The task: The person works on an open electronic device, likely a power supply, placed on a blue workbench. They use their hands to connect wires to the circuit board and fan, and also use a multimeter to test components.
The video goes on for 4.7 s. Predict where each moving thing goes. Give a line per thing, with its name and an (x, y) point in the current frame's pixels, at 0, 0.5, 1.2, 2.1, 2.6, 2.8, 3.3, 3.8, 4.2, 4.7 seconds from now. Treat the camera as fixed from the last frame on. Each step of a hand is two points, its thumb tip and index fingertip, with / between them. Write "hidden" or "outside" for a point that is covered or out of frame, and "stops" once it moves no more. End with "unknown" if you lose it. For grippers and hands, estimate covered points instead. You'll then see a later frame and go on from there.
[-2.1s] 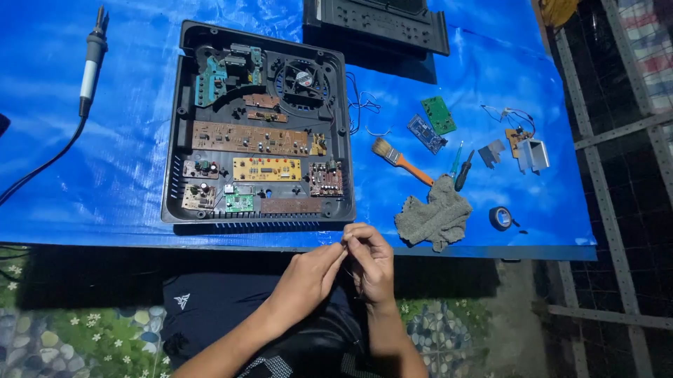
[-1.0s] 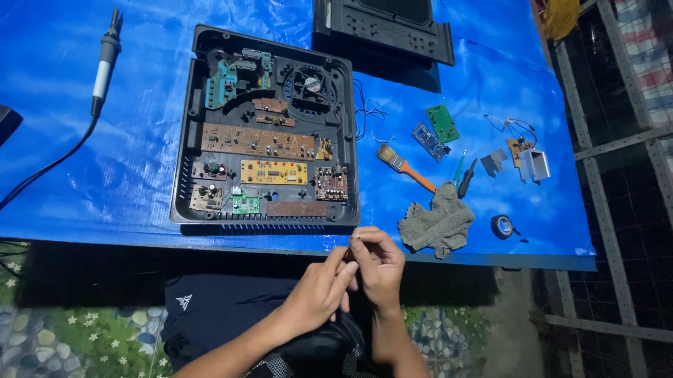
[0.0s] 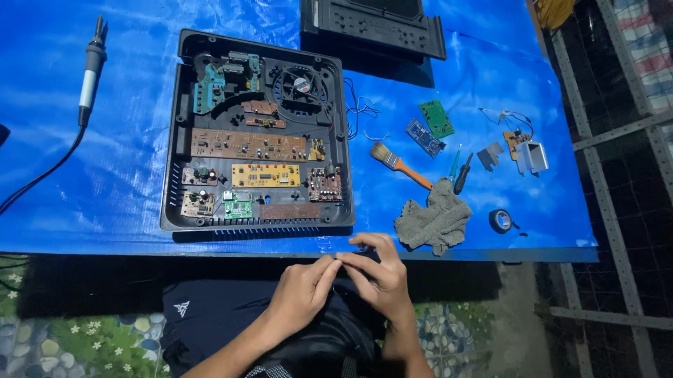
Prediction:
short thin black wire: (336, 258) (354, 256) (340, 275) (391, 181) (369, 126) (375, 114) (379, 119) (383, 125) stops
left hand: (335, 267)/(340, 267) (331, 269)/(335, 267) (334, 282)/(325, 291) (142, 217)/(162, 235) (142, 177)/(149, 184) (146, 181)/(162, 189) (146, 181)/(166, 191) (144, 186)/(166, 197) stops
right hand: (344, 267)/(340, 256) (370, 254)/(371, 248) (345, 279)/(345, 272) (406, 180)/(403, 179) (382, 126)/(379, 125) (392, 116)/(391, 116) (362, 113)/(362, 103) (324, 121)/(325, 116) (322, 125)/(325, 121) (325, 111)/(323, 108)

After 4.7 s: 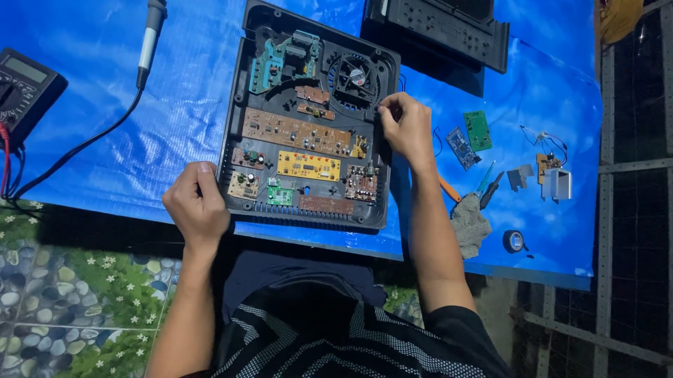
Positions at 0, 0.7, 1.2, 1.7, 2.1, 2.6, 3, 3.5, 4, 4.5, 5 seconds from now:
right hand: (383, 111)/(382, 108) (377, 109)/(380, 94) (364, 102)/(372, 97) (359, 103)/(370, 103) (386, 113)/(386, 113) (378, 131)/(377, 131) (369, 107)/(371, 79) (362, 107)/(372, 96) (373, 126)/(375, 115) (368, 156)/(366, 145) (368, 157)/(368, 150)

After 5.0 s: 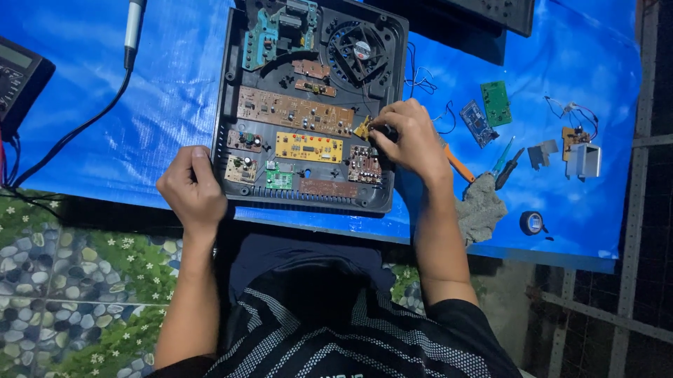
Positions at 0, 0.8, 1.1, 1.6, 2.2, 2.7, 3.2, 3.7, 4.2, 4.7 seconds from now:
right hand: (373, 133)/(373, 126) (375, 111)/(377, 100) (370, 104)/(372, 105) (364, 96)/(363, 93) (361, 102)/(363, 98) (359, 101)/(362, 100) (354, 98)/(360, 96) (355, 100)/(359, 97) stops

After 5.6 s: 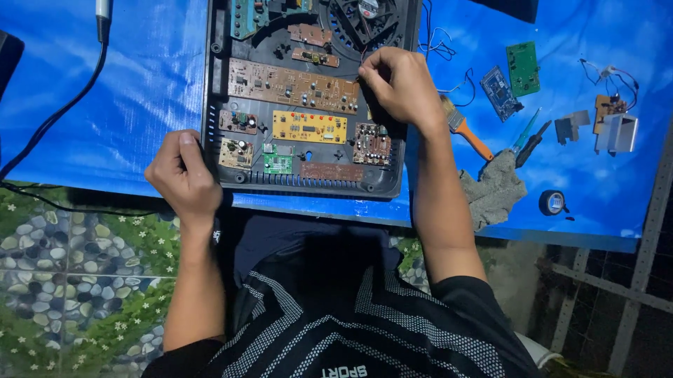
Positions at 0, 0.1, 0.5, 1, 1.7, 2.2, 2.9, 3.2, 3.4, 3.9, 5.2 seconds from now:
left hand: (186, 137)/(202, 143) (186, 137)/(203, 141) (187, 137)/(204, 142) (186, 138)/(203, 142) (295, 122)/(280, 78) (318, 129)/(292, 89) (317, 132)/(293, 88) stops
right hand: (366, 71)/(369, 73) (367, 71)/(369, 74) (367, 73)/(370, 76) (361, 79)/(364, 79) (363, 80)/(364, 81) (363, 82)/(366, 82) (361, 83)/(364, 83) (361, 84)/(364, 84) (360, 85)/(364, 84) (358, 89)/(361, 89) (358, 91)/(361, 90)

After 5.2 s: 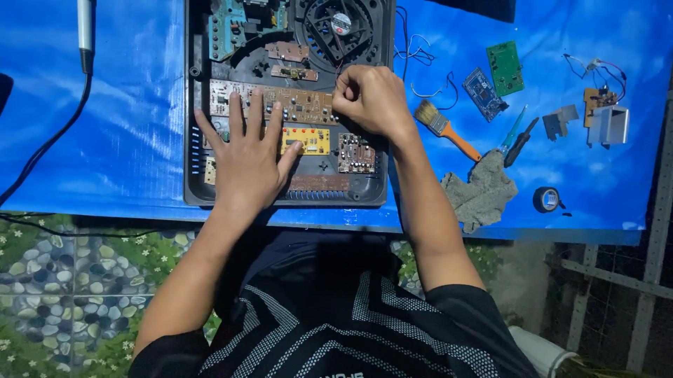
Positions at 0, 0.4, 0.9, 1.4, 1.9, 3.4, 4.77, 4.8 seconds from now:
right hand: (340, 100)/(343, 98) (340, 98)/(343, 98) (340, 98)/(343, 98) (339, 95)/(340, 89) (335, 93)/(339, 94) (338, 92)/(342, 91) (345, 85)/(345, 80) (345, 85)/(346, 80)

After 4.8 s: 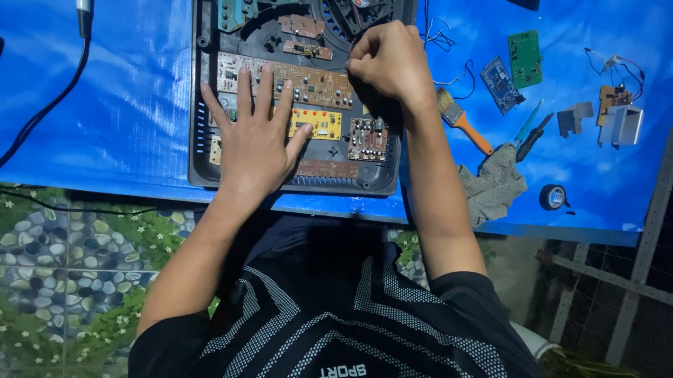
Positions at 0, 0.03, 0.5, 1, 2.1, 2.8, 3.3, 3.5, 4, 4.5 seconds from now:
right hand: (358, 65)/(358, 60) (358, 65)/(359, 60) (355, 67)/(358, 60) (355, 60)/(360, 57) (358, 61)/(359, 59) (357, 60)/(357, 63) (362, 65)/(361, 60) (362, 72)/(362, 60) (354, 88)/(353, 82) (352, 86)/(350, 80)

